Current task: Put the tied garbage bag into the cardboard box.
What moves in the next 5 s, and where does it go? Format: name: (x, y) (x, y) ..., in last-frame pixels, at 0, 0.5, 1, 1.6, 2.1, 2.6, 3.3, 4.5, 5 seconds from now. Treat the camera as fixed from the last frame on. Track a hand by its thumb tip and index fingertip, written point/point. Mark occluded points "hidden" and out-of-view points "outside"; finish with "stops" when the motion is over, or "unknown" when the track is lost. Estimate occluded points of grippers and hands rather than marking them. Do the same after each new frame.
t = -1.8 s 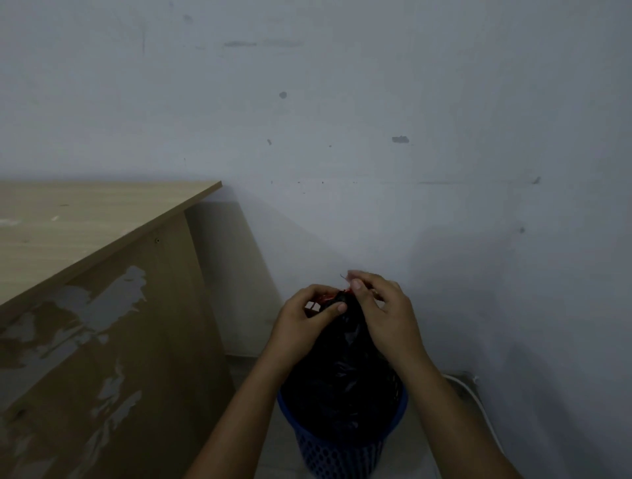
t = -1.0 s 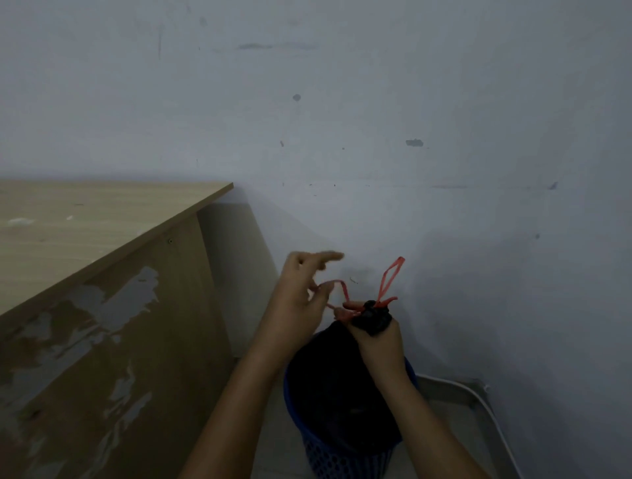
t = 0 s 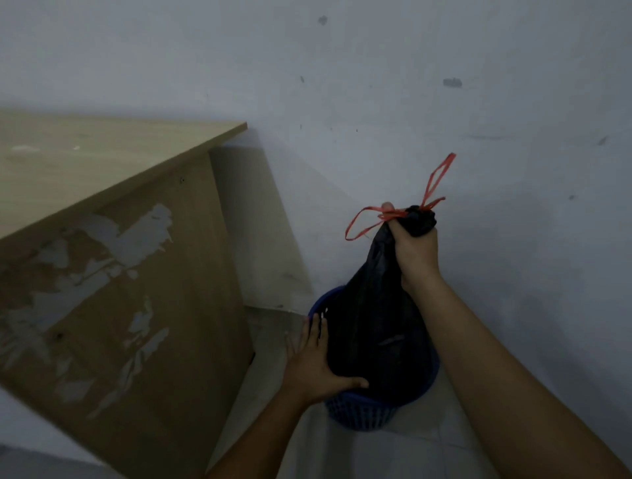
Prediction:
black garbage bag with red drawstring: (378, 321) (384, 324) (389, 313) (395, 264) (462, 53) hidden hidden hidden hidden
left hand: (367, 380)/(324, 312) (316, 332)/(309, 316) (324, 329)/(312, 319) (315, 319)/(293, 319) (495, 167)/(356, 127) outside unknown
right hand: (386, 205)/(390, 219) (384, 203)/(384, 213) (383, 181)/(385, 186) (396, 106)/(394, 110) outside unknown

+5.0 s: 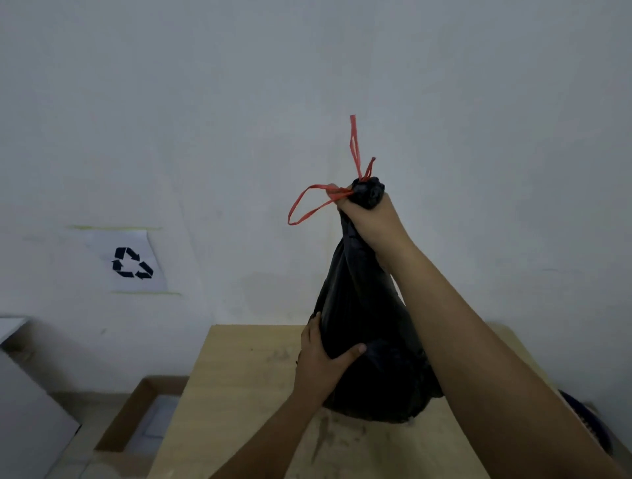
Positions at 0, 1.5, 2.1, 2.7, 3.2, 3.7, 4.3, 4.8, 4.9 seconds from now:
black garbage bag with red drawstring: (367, 331) (35, 356) (36, 343) (88, 379) (118, 423) (127, 433) (163, 421) stops
left hand: (366, 344)/(323, 311) (45, 369)/(57, 342) (26, 377)/(52, 359) (73, 439)/(74, 437) (115, 445)/(110, 450) (116, 445)/(117, 443) (116, 445)/(118, 441) (115, 446)/(115, 456) (115, 449)/(112, 460)
right hand: (328, 189)/(335, 204) outside/(3, 228) (15, 256)/(31, 270) (90, 327)/(98, 335) (121, 378)/(124, 382) (134, 397)/(142, 389) (149, 426)/(160, 414) (152, 432)/(164, 418) (152, 432)/(165, 420)

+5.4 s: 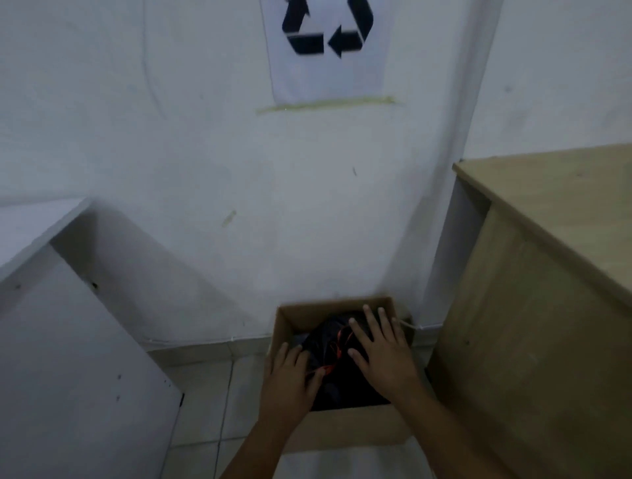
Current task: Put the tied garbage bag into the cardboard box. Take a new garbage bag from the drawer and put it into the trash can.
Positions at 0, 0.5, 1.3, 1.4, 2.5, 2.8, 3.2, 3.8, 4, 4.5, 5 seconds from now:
left hand: (323, 370)/(309, 359) (352, 217)/(326, 187) unknown
right hand: (351, 350)/(355, 326) (401, 218)/(413, 172) unknown

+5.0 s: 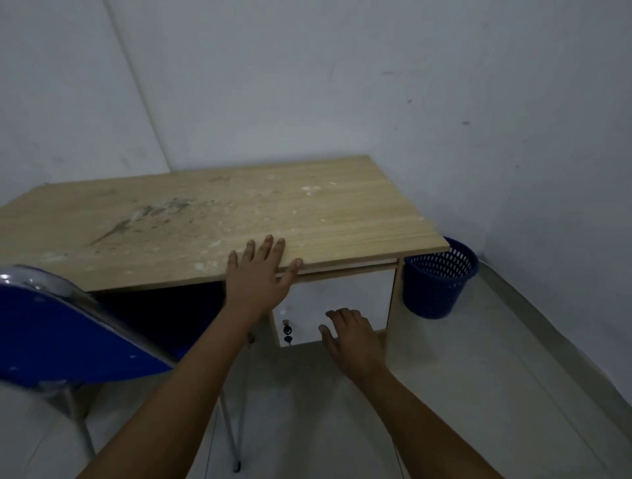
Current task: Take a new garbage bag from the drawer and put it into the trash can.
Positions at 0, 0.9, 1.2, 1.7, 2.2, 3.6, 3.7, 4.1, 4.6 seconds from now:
crumpled empty black garbage bag: hidden hidden hidden hidden (314, 271) (314, 271) (314, 271) (304, 280) (338, 248)
white desk drawer: (348, 267) (348, 267) (348, 267) (338, 271) (349, 304) (350, 324) stops
left hand: (298, 260)/(280, 238) (300, 261)/(283, 238) (299, 262)/(284, 238) (300, 261)/(284, 239) (302, 263)/(285, 240) (282, 251)/(281, 238) (284, 252)/(281, 238) (280, 245)/(279, 239) (276, 239)/(285, 239)
right hand: (322, 326)/(328, 316) (321, 291)/(341, 267) (326, 281)/(336, 259) (331, 277)/(332, 270) (345, 322)/(347, 313) (292, 298)/(319, 296) (285, 305)/(320, 302) (308, 293)/(314, 302) (372, 224)/(369, 227)

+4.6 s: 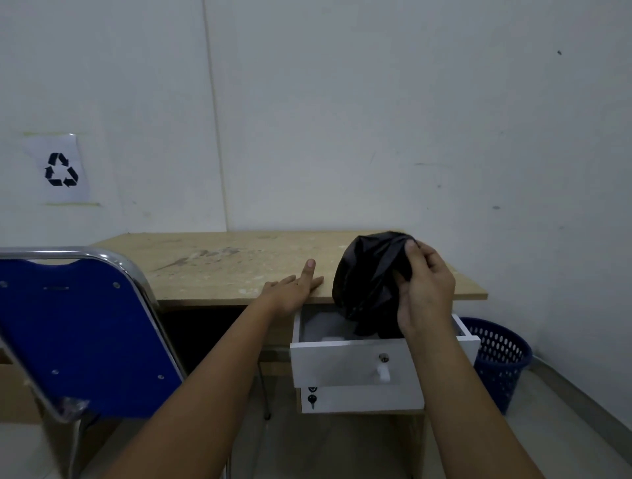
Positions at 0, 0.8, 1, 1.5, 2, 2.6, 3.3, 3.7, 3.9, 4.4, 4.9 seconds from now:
crumpled empty black garbage bag: (373, 279) (367, 246) (367, 244) (372, 248) (372, 248) (372, 248) (372, 248) (363, 247) (363, 248) (366, 249) (367, 176)
white desk drawer: (383, 360) (383, 360) (383, 360) (381, 355) (376, 335) (371, 315) (368, 316) (368, 316) (368, 316) hidden hidden
left hand: (317, 264)/(323, 275) (322, 285)/(323, 275) (323, 285)/(324, 274) (323, 285)/(323, 274) (323, 284)/(324, 274) (324, 285)/(324, 275) (323, 283)/(318, 268) (325, 274)/(311, 264) (326, 273)/(311, 263) (327, 268)/(309, 258) (329, 182)/(309, 189)
right hand: (406, 245)/(403, 247) (359, 265)/(366, 256) (368, 266)/(377, 251) (374, 358)/(372, 328) (368, 365)/(378, 336) (347, 350)/(378, 309) (350, 253)/(371, 221) (352, 268)/(362, 242) (360, 266)/(363, 258) (377, 272)/(372, 257) (391, 187)/(383, 172)

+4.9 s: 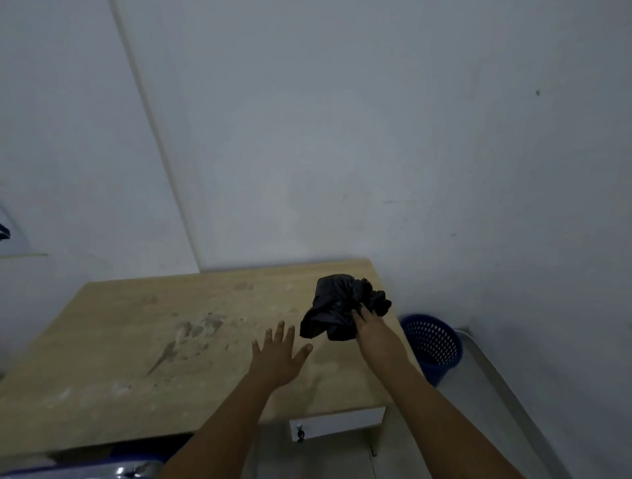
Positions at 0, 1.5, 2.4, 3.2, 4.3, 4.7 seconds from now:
crumpled empty black garbage bag: (343, 305) (507, 211) (488, 223) (443, 309) (434, 322) (439, 329)
left hand: (311, 345)/(291, 324) (503, 205)/(490, 202) (478, 234)/(473, 227) (435, 316)/(430, 306) (411, 318)/(413, 316) (420, 319)/(407, 323)
right hand: (365, 331)/(358, 304) (528, 237)/(514, 217) (507, 231)/(498, 220) (446, 316)/(448, 317) (451, 336)/(450, 320) (452, 322)/(454, 324)

